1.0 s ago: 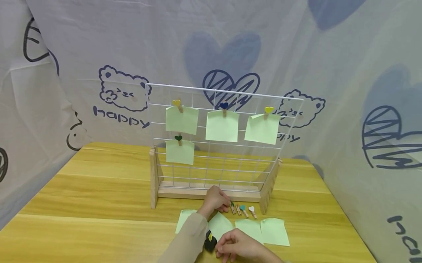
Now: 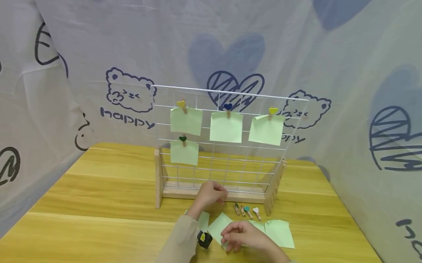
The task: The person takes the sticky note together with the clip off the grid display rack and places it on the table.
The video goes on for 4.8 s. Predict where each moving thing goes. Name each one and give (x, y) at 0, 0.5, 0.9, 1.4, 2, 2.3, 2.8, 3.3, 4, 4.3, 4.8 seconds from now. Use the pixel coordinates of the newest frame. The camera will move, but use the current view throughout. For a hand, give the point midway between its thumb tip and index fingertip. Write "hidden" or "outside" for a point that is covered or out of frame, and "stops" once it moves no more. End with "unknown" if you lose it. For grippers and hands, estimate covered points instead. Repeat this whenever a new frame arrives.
left hand: (225, 190) (217, 179) (212, 175) (205, 167) (198, 158) (191, 153) (181, 140) stops
right hand: (221, 230) (225, 212) (228, 196) (221, 182) (209, 167) (202, 163) (200, 160) (198, 159) stops

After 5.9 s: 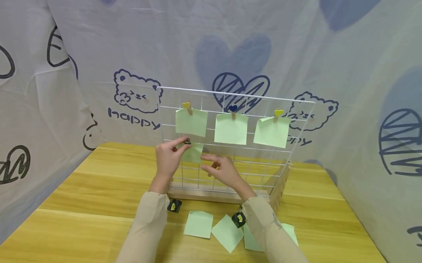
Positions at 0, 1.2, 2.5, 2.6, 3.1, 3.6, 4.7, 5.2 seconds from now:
wooden clip with green heart: (187, 142) (188, 143) (184, 152) (184, 153) (187, 162) (184, 173) (167, 196) (160, 206)
light green sticky note: (193, 153) (193, 154) (193, 175) (192, 176) (191, 187) (190, 198) (179, 218) (175, 223)
left hand: (190, 141) (189, 141) (184, 149) (184, 152) (186, 159) (183, 168) (166, 190) (159, 199)
right hand: (200, 161) (197, 160) (202, 175) (202, 176) (202, 185) (201, 195) (190, 213) (185, 218)

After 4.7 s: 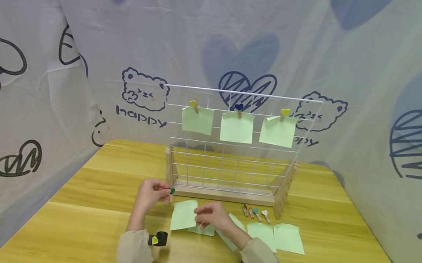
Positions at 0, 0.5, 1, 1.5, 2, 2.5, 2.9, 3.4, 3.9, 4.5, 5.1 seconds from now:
wooden clip with green heart: (172, 194) (165, 203) (164, 208) (162, 211) (172, 205) (189, 200) (196, 197) (200, 199) (202, 203) stops
light green sticky note: (184, 215) (178, 220) (176, 218) stops
left hand: (171, 187) (164, 196) (163, 201) (162, 204) (171, 198) (187, 193) (194, 191) (198, 193) (198, 196) (199, 189) (198, 175)
right hand: (194, 211) (189, 215) (187, 213) (186, 214) (186, 215) (191, 224) (194, 226) (195, 227) (196, 226) (204, 203) (206, 182)

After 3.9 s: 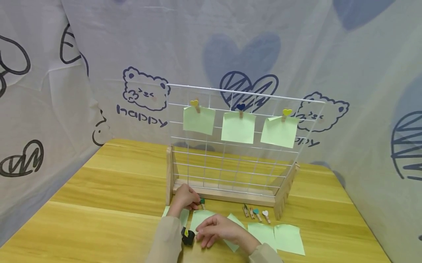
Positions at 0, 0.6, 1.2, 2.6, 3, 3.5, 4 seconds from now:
left hand: (199, 196) (199, 189) (199, 175) (196, 152) (195, 149) (186, 137) (183, 131)
right hand: (197, 226) (205, 203) (207, 183) (212, 137) (210, 132) stops

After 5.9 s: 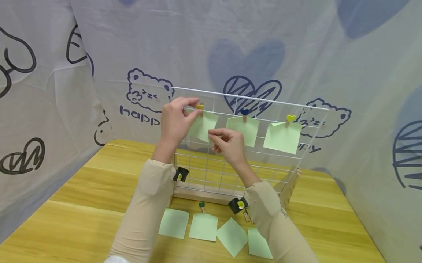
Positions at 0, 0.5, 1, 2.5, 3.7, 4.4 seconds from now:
wooden clip with yellow heart: (200, 109) (199, 110) (198, 111) (193, 115) (186, 145) (185, 155)
light green sticky note: (203, 126) (203, 126) (203, 126) (200, 136) (198, 170) (193, 189)
left hand: (200, 107) (201, 109) (200, 111) (189, 112) (178, 146) (177, 156)
right hand: (208, 134) (207, 134) (208, 133) (209, 143) (208, 176) (204, 194)

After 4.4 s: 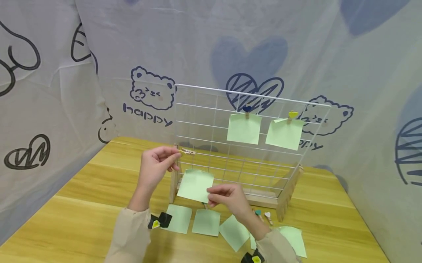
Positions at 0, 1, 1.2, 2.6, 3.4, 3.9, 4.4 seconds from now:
wooden clip with yellow heart: (188, 152) (194, 161) (195, 162) (201, 181) (201, 191) (200, 198) (197, 203)
light green sticky note: (196, 186) (201, 224) (207, 237) (204, 250) stops
left hand: (181, 153) (186, 161) (187, 161) (196, 177) (196, 186) (196, 192) (195, 193)
right hand: (207, 191) (213, 226) (217, 237) (218, 251) (219, 248) (217, 252) (219, 253)

